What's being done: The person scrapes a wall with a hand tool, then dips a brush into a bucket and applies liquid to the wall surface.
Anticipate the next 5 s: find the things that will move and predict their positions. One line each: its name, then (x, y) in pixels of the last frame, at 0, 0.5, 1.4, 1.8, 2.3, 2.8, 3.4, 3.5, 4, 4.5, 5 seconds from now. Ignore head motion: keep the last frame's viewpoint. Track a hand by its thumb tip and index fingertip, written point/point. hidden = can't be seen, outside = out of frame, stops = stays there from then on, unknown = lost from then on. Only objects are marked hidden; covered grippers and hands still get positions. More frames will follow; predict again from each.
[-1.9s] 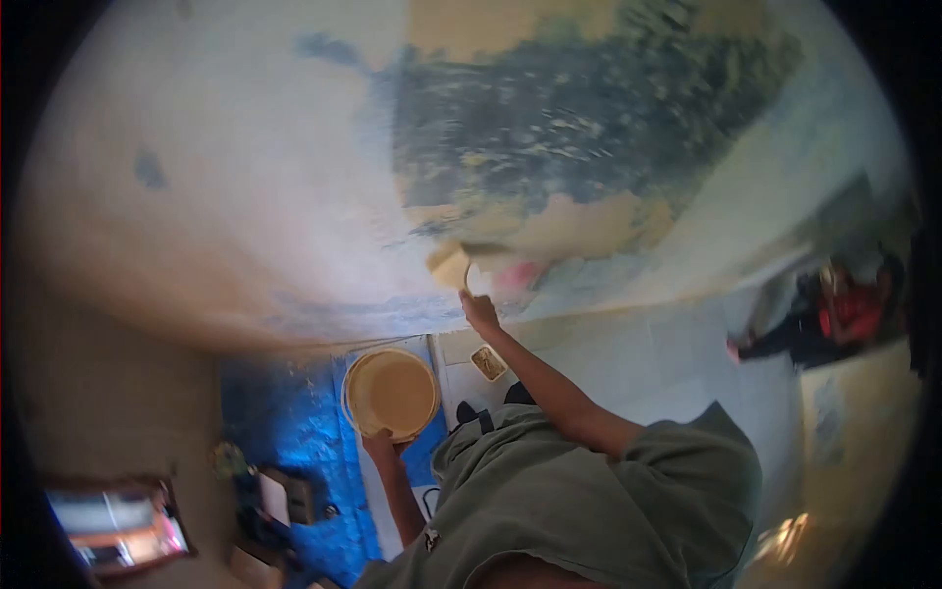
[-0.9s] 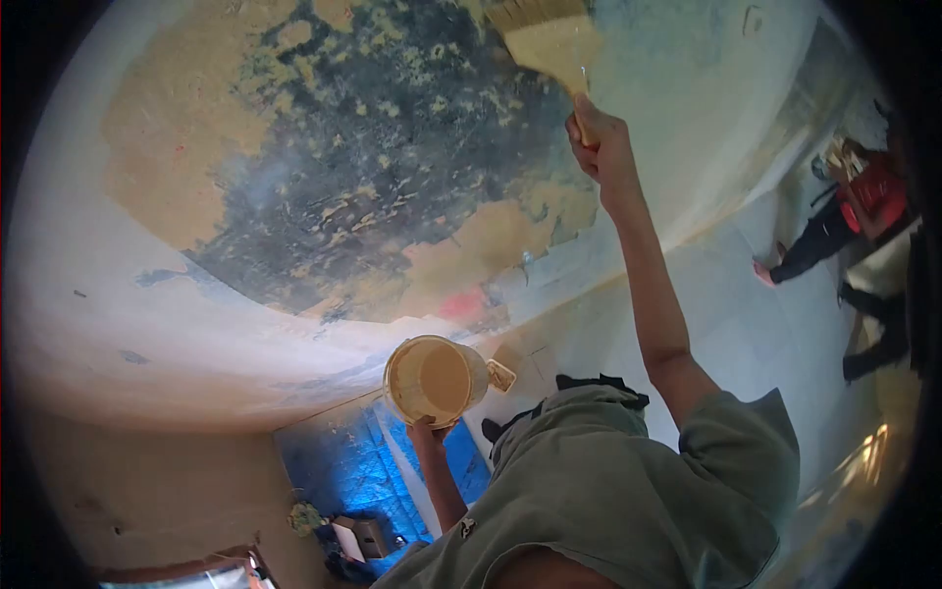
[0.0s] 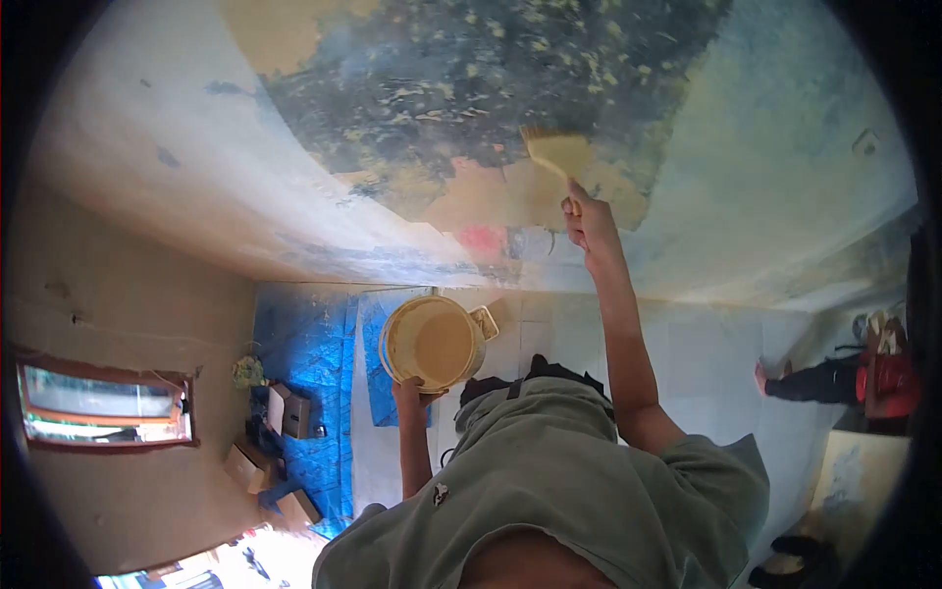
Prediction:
wide yellow paint brush: (561, 153) (471, 54) (208, 114) (244, 80) (370, 240) (228, 162) (260, 113) (301, 151) (322, 207) (159, 97) (310, 189)
yellowish plastic bucket: (433, 343) (397, 330) (314, 314) (317, 329) (308, 330) (320, 330) (309, 333) (304, 334) (293, 343) (292, 341) (302, 346)
left hand: (420, 380)/(411, 363) (381, 361)/(378, 347) (301, 341)/(303, 328) (305, 355)/(307, 341) (295, 356)/(297, 342) (306, 358)/(306, 345) (298, 360)/(296, 345) (293, 362)/(293, 346) (284, 369)/(283, 356) (283, 368)/(283, 357) (291, 373)/(291, 359)
right hand: (574, 180)/(572, 213) (470, 98)/(470, 131) (223, 133)/(236, 157) (256, 109)/(265, 134) (371, 247)/(372, 266) (237, 175)/(242, 194) (265, 150)/(282, 167) (301, 186)/(319, 195) (335, 214)/(335, 231) (176, 117)/(188, 136) (310, 216)/(328, 230)

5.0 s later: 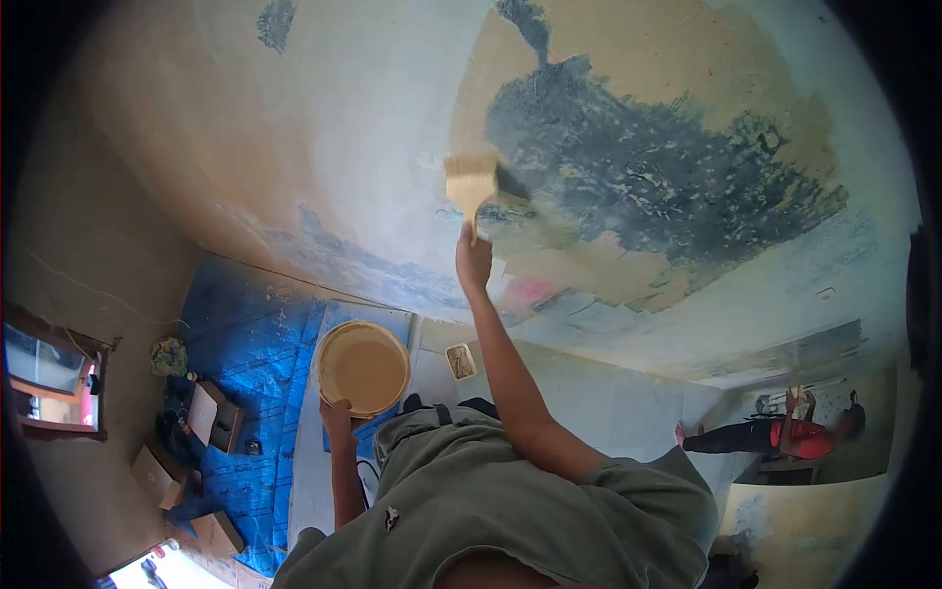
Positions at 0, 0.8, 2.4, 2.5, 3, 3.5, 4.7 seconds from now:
wide yellow paint brush: (471, 188) outside hidden (472, 212) (457, 226) (474, 231) (482, 374)
yellowish plastic bucket: (362, 370) (371, 358) (368, 369) (371, 370) (364, 368) (374, 361) (476, 368)
left hand: (347, 404)/(335, 383) (355, 392)/(341, 367) (358, 401)/(345, 384) (362, 401)/(348, 387) (351, 399)/(339, 382) (361, 395)/(349, 376) (450, 385)/(437, 357)
right hand: (466, 221)/(464, 243) (578, 10)/(567, 34) (484, 134)/(473, 155) (468, 197)/(459, 214) (470, 223)/(455, 241) (469, 230)/(474, 252) (499, 389)/(506, 392)

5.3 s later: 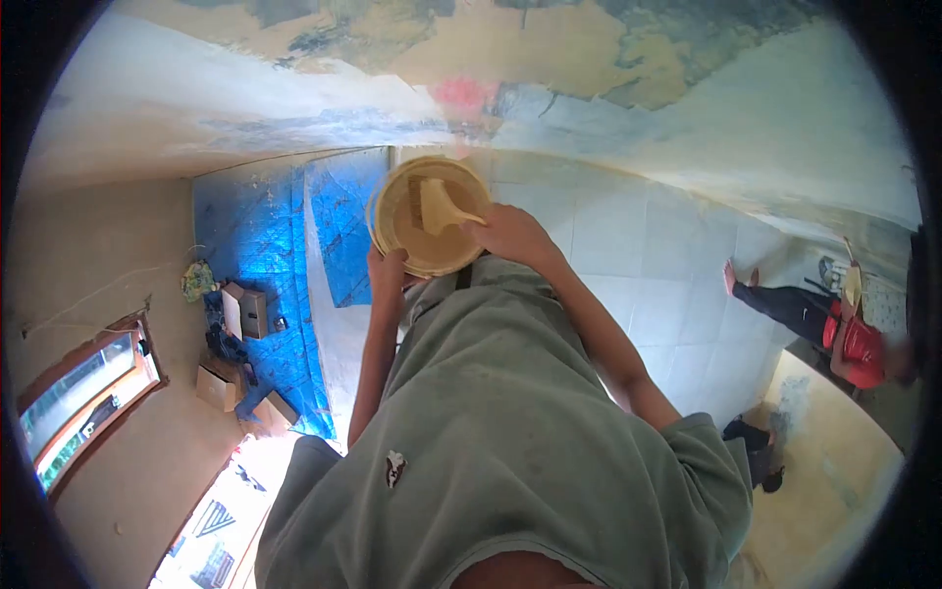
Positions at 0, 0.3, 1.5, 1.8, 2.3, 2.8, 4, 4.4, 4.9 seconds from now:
wide yellow paint brush: (439, 208) (470, 204) (312, 145) (362, 141) (365, 93) (245, 73) (380, 131) (338, 90) (291, 87)
yellowish plastic bucket: (430, 216) (439, 214) (288, 190) (263, 200) (247, 225) (244, 216) (243, 236) (241, 230) (247, 223)
left hand: (403, 252)/(397, 229) (415, 255)/(406, 233) (273, 226)/(276, 210) (253, 237)/(254, 221) (241, 260)/(242, 246) (236, 251)/(239, 238) (235, 267)/(235, 259) (232, 262)/(233, 255) (238, 258)/(239, 248)
right hand: (467, 226)/(484, 232) (504, 223)/(520, 245) (335, 176)/(338, 201) (375, 153)/(367, 164) (372, 101)/(372, 107) (267, 74)/(266, 90) (379, 134)/(375, 147) (340, 97)/(338, 107) (291, 116)/(296, 139)

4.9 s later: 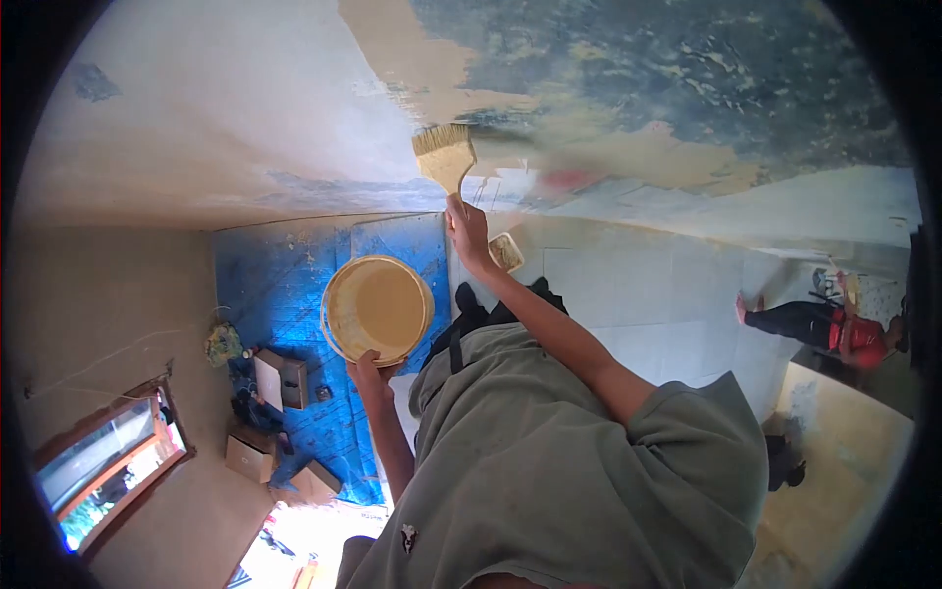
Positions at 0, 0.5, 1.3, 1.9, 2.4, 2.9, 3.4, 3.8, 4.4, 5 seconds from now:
wide yellow paint brush: (446, 162) (519, 203) (537, 206) (525, 179) (617, 224) (712, 196) (717, 183) (624, 223) (648, 185) (605, 173)
yellowish plastic bucket: (377, 311) (383, 343) (396, 302) (414, 315) (483, 265) (581, 247) (593, 252) (569, 260) (484, 254) (436, 232)
left hand: (375, 352)/(362, 337) (383, 383)/(371, 368) (391, 343)/(379, 326) (406, 353)/(394, 335) (472, 305)/(455, 284) (578, 281)/(558, 268) (593, 287)/(569, 271) (574, 299)/(547, 286) (477, 291)/(458, 277) (420, 271)/(409, 253)
right hand: (451, 198)/(449, 223) (514, 211)/(508, 225) (534, 218)/(525, 237) (524, 197)/(522, 215) (613, 236)/(607, 250) (716, 214)/(713, 232) (724, 214)/(720, 232) (626, 233)/(626, 250) (651, 198)/(650, 214) (605, 203)/(586, 221)

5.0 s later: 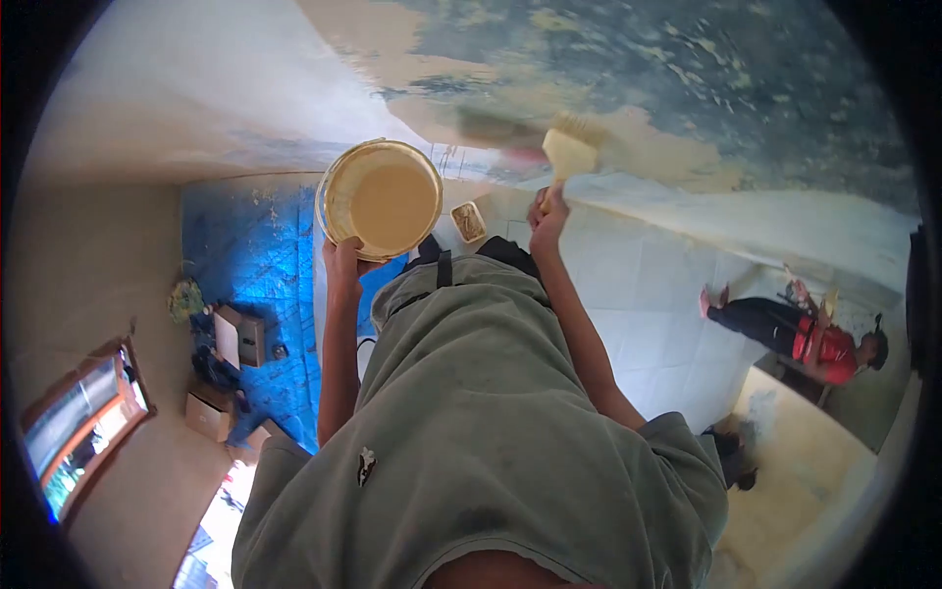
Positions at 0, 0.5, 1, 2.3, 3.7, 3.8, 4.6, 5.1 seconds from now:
wide yellow paint brush: (570, 153) (495, 175) (486, 139) (804, 205) (807, 130) hidden (474, 155) hidden
yellowish plastic bucket: (380, 200) (340, 263) (344, 242) (535, 269) (410, 244) (397, 244) (349, 281) (353, 266)
left hand: (359, 240)/(352, 220) (330, 299)/(321, 286) (329, 280)/(323, 260) (525, 309)/(505, 286) (386, 281)/(373, 262) (373, 278)/(361, 259) (337, 318)/(322, 294) (340, 302)/(327, 279)
right hand: (565, 184)/(543, 201) (500, 181)/(496, 196) (501, 154)/(499, 175) (799, 248)/(780, 266) (799, 214)/(760, 240) (878, 239)/(826, 251) (491, 180)/(490, 211) unknown

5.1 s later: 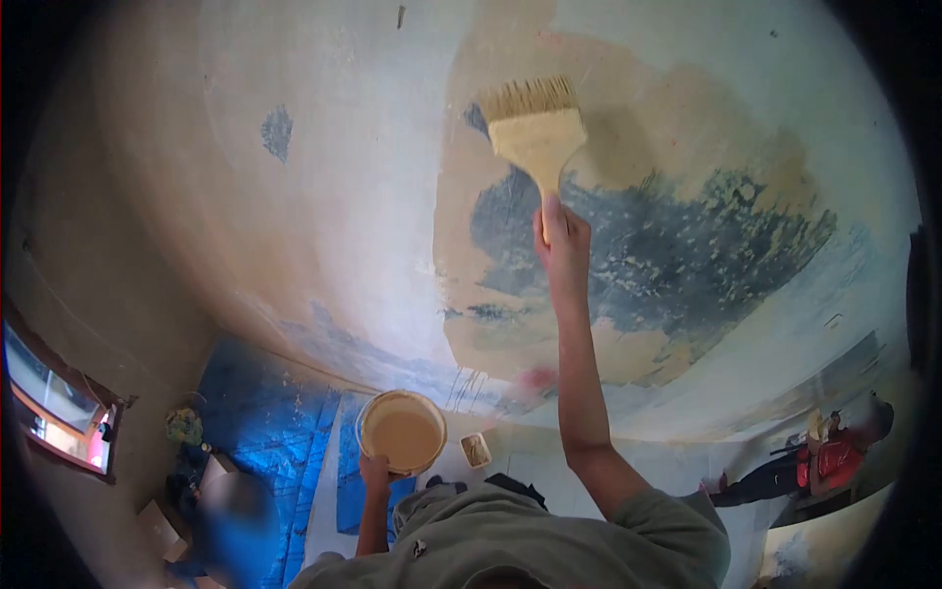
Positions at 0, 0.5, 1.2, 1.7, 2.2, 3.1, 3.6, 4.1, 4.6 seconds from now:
wide yellow paint brush: (537, 140) (495, 346) (672, 254) (683, 295) (662, 396) (610, 411) (553, 345) (650, 149) (518, 388)
yellowish plastic bucket: (400, 433) (391, 444) (416, 444) (487, 445) (559, 448) (510, 441) (434, 427) (415, 426) (410, 418)
left hand: (384, 457)/(374, 440) (378, 469)/(366, 454) (405, 472)/(391, 452) (476, 474)/(458, 453) (548, 469)/(533, 454) (493, 464)/(477, 448) (408, 447)/(397, 431) (391, 448)/(382, 431) (386, 439)/(379, 424)
right hand: (554, 192)/(542, 231) (503, 366)/(502, 384) (674, 303)/(662, 330) (682, 330)/(666, 347) (661, 411)/(656, 425) (613, 420)/(613, 436) (558, 349)/(558, 367) (653, 201)/(629, 231) (520, 389)/(512, 406)

